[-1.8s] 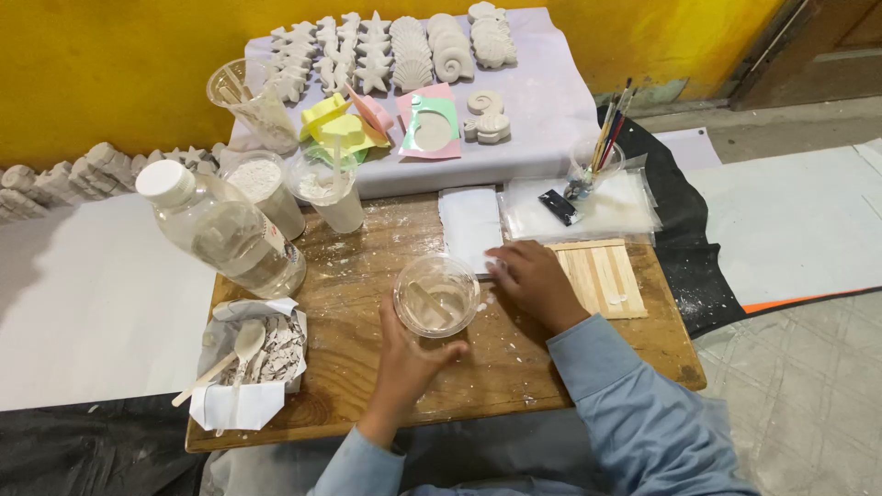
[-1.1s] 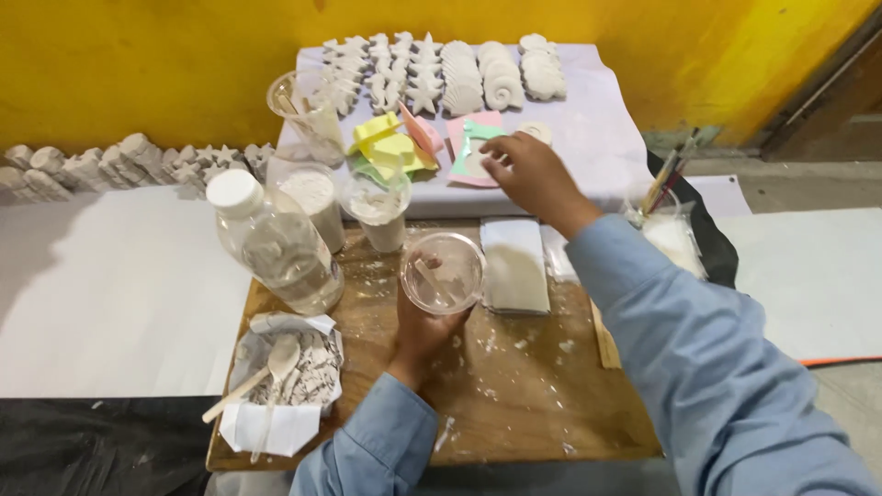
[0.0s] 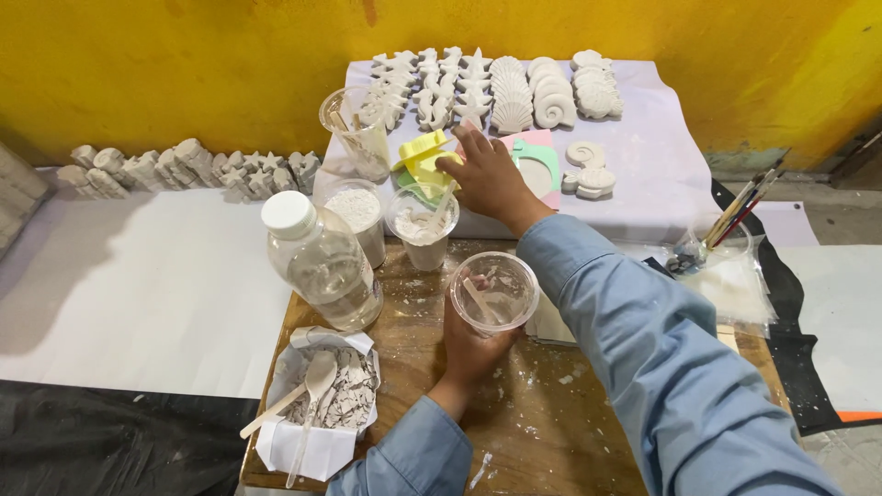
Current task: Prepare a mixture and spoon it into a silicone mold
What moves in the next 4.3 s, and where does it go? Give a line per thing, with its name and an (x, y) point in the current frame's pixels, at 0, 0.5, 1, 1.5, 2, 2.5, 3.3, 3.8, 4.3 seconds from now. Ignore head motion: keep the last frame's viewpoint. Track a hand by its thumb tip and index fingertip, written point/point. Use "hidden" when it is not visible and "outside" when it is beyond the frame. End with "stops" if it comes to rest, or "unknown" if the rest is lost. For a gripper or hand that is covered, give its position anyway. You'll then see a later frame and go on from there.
clear plastic mixing cup: (493, 292) (493, 291) (477, 282) (472, 278) (477, 276) (483, 283) (495, 286) stops
yellow scallop shell mold: (434, 171) (459, 151) (569, 222) (541, 384) (543, 400) stops
small pink silicone mold: (470, 132) (482, 161) stops
clear plastic spoon: hidden hidden hidden hidden hidden hidden (388, 99) (368, 92) (382, 57)
wooden stirring stick: (480, 302) (478, 300) (461, 289) (459, 287) (462, 285) (465, 294) hidden hidden hidden
left hand: (520, 320)/(466, 271) (520, 316)/(463, 269) (502, 295)/(445, 267) (507, 298)/(453, 270) (509, 293)/(448, 263) (517, 306)/(452, 265) (526, 309)/(465, 267) stops
right hand: (458, 189)/(438, 159) (471, 147)/(472, 127) (598, 206)/(601, 198) (567, 371)/(565, 366) (567, 398)/(565, 383) (387, 105)/(374, 74) (392, 42)/(392, 49) (362, 58)/(370, 59) (407, 6)/(408, 11)

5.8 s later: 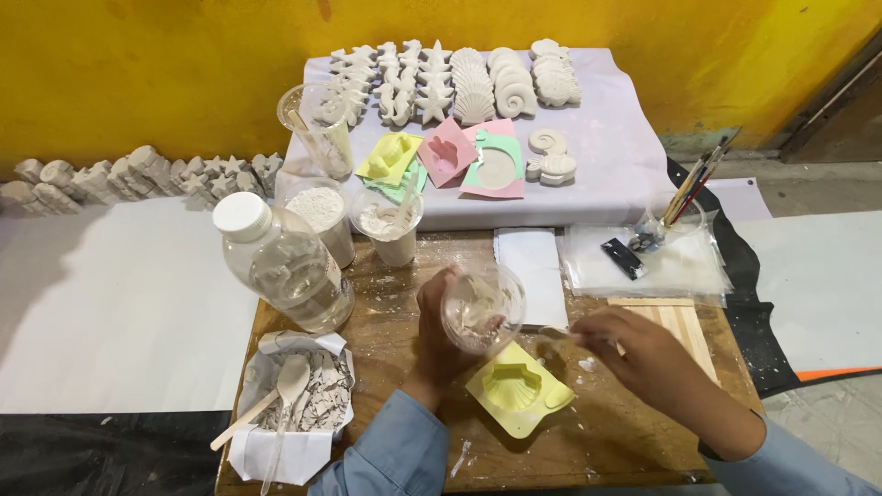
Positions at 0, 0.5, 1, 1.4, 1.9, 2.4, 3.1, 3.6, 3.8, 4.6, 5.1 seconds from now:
clear plastic mixing cup: (482, 309) (485, 312) (487, 309) (484, 298) (476, 291) (462, 285) (476, 301) (489, 307) (496, 311) (499, 308) (470, 291)
clear plastic spoon: (540, 331) (615, 328) (563, 327) (542, 353) (565, 312) (550, 273) (525, 206) (522, 314) (499, 312) (523, 317) (557, 355)
wooden stirring stick: (469, 329) (471, 327) (506, 295) (492, 326) (511, 285) (390, 73) (340, 105) stops
left hand: (510, 326)/(447, 280) (513, 330)/(461, 282) (508, 324)/(457, 279) (502, 316)/(454, 274) (496, 310)/(439, 268) (492, 307)/(426, 262) (504, 328)/(433, 276) (507, 326)/(461, 279) (511, 331)/(482, 285) (517, 332)/(474, 279) (496, 323)/(432, 265)
right hand: (581, 348)/(574, 331) (516, 339)/(492, 325) (537, 307)/(527, 300) (523, 346)/(514, 344) (524, 296)/(521, 301) (426, 57)/(433, 58) (556, 180)/(529, 188) (532, 319)/(523, 310) (506, 319)/(498, 315) (582, 311)/(576, 305) (623, 351)/(617, 343)

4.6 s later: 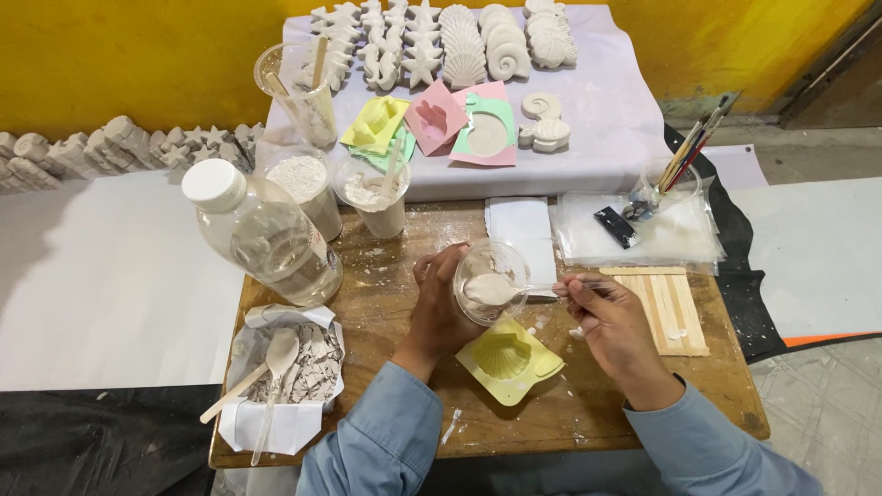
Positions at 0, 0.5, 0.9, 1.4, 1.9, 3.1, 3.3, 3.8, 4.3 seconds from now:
clear plastic mixing cup: (491, 281) (462, 264) (457, 264) (462, 267) (459, 271) (499, 283) (494, 283) (466, 268) (463, 267)
clear plastic spoon: (515, 289) (549, 327) (537, 350) (525, 369) (524, 373) (515, 294) (517, 298) (534, 350) (526, 364)
left hand: (509, 305)/(464, 251) (488, 296)/(422, 238) (485, 292)/(417, 238) (488, 293)/(428, 250) (487, 295)/(428, 258) (508, 296)/(488, 273) (506, 301)/(482, 273) (488, 285)/(443, 261) (488, 287)/(439, 257)
right hand: (575, 282)/(569, 277) (615, 322)/(610, 314) (596, 380)/(590, 369) (558, 404)/(554, 390) (561, 404)/(547, 396) (553, 298)/(545, 292) (571, 299)/(563, 290) (592, 372)/(586, 355) (572, 393)/(560, 388)

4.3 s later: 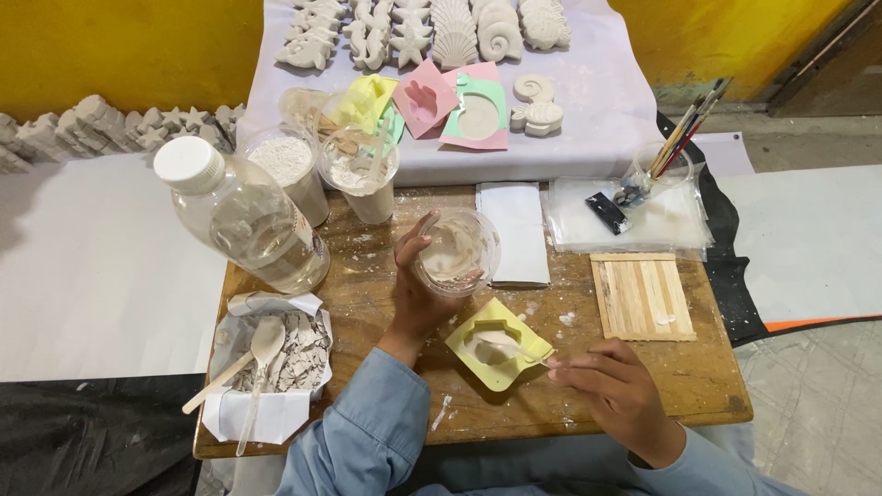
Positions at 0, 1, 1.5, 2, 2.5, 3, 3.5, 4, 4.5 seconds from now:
clear plastic mixing cup: (456, 252) (459, 252) (492, 275) (493, 272) (476, 258) (460, 251) (460, 252) (461, 253) (480, 271)
clear plastic spoon: (520, 350) (531, 331) (485, 281) (514, 282) (524, 298) (521, 342) (511, 349) (513, 350) (472, 274)
left hand: (481, 273)/(431, 241) (485, 274)/(437, 244) (497, 287)/(485, 268) (502, 283)/(485, 263) (493, 283)/(458, 251) (483, 275)/(437, 244) (482, 275)/(436, 244) (483, 274)/(439, 249) (498, 291)/(472, 266)
right hand: (565, 379)/(553, 373) (601, 347)/(587, 341) (500, 277)/(491, 279) (542, 283)/(530, 278) (586, 300)/(574, 291) (578, 380)/(570, 374) (545, 379)/(538, 373) (548, 382)/(544, 370) (491, 271)/(481, 271)

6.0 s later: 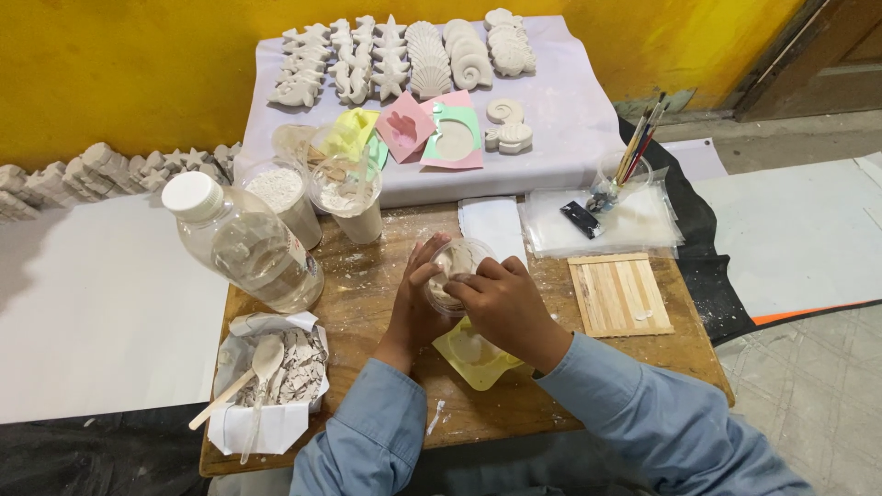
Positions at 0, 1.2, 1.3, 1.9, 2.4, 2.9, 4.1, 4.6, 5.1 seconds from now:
clear plastic spoon: (446, 271) (441, 272) (439, 276) (430, 271) (433, 270) (437, 279) (507, 301) (496, 346) (495, 353)
left hand: (477, 292)/(443, 270) (475, 297)/(438, 272) (476, 295)/(437, 273) (472, 297)/(432, 274) (473, 298)/(432, 275) (470, 296)/(430, 274) (476, 292)/(444, 259) (472, 294)/(423, 267) (473, 298)/(422, 282)
right hand: (460, 292)/(449, 288) (457, 278)/(448, 280) (452, 287)/(448, 291) (436, 280)/(434, 277) (441, 281)/(441, 277) (456, 286)/(453, 288) (561, 295)/(550, 288) (531, 380)/(526, 371) (519, 388)/(518, 380)

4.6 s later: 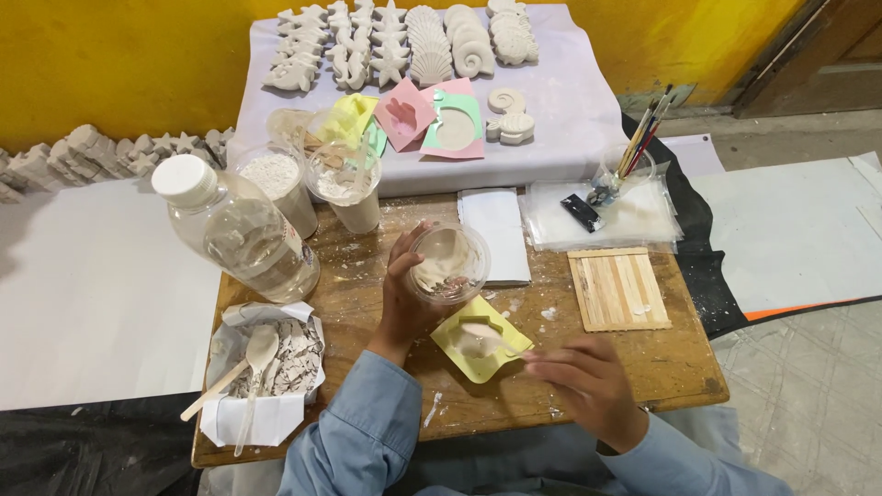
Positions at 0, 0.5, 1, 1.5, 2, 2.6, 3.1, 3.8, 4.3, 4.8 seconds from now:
clear plastic mixing cup: (446, 263) (450, 274) (470, 282) (476, 276) (470, 269) (457, 265) (454, 265) (467, 273) stops
clear plastic spoon: (498, 342) (495, 348) (462, 279) (474, 290) (493, 282) (514, 329) (494, 343) (488, 284) (458, 282) (469, 275)
left hand: (473, 289)/(423, 261) (474, 292)/(422, 276) (480, 286)/(453, 283) (480, 288)/(461, 275) (476, 288)/(458, 268) (472, 285)/(441, 271) (476, 291)/(434, 268) (474, 284)/(448, 266) (470, 284)/(450, 269) (477, 290)/(460, 270)
right hand: (532, 376)/(528, 367) (520, 384)/(519, 376) (487, 289)/(469, 287) (487, 294)/(480, 292) (544, 277)/(536, 272) (570, 337)/(556, 333) (530, 373)/(523, 366) (525, 310)/(512, 312) (475, 284)/(465, 289) (487, 280)/(474, 277)

